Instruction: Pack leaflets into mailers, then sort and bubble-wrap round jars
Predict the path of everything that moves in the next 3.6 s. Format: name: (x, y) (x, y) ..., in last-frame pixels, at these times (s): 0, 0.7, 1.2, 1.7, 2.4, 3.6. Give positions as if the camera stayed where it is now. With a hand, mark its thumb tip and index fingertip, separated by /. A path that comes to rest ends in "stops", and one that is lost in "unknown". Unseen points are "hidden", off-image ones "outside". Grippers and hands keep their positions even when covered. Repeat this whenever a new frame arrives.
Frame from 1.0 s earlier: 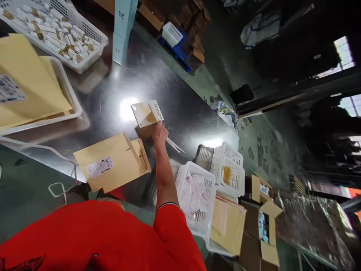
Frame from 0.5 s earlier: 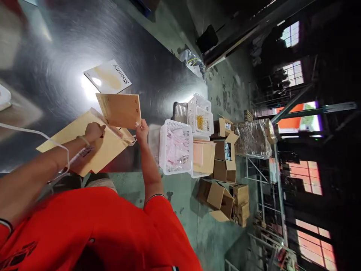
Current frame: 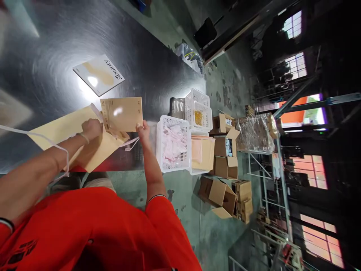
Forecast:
tan-backed glossy leaflet: (122, 114) (125, 125) (119, 126) hidden hidden hidden
yellow padded mailer with label: (68, 135) (74, 132) (87, 136) (85, 144) (81, 144) (83, 142)
thin pink backing strip: (131, 144) (138, 152) hidden hidden hidden hidden
thin pink backing strip: (96, 112) hidden hidden (116, 138) (113, 135) (139, 166)
left hand: (103, 125)/(96, 126) (105, 131)/(105, 133) (115, 139)/(117, 143) (106, 141)/(114, 139) (108, 145)/(94, 128) (107, 140)/(104, 130)
right hand: (135, 121)/(137, 123) (136, 127)/(138, 127) (116, 143)/(120, 146) (117, 134)/(120, 134) (122, 120)/(120, 122) (103, 152)/(103, 145)

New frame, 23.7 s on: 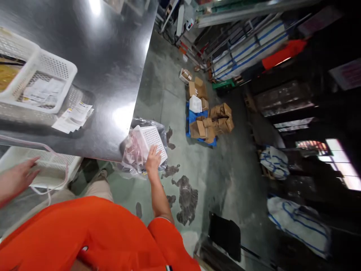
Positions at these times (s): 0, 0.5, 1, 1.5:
white perforated plastic basket: (151, 145) (172, 150) (133, 155) (126, 150)
bunch of white paper labels: (73, 117) (73, 117) (75, 116) (81, 116)
left hand: (40, 169)/(37, 151) (50, 145)/(56, 140) (90, 131)/(87, 121) (79, 124)/(76, 116)
right hand: (151, 156)/(151, 146) (178, 176)/(186, 168) (132, 184)/(135, 181) (114, 181)/(120, 179)

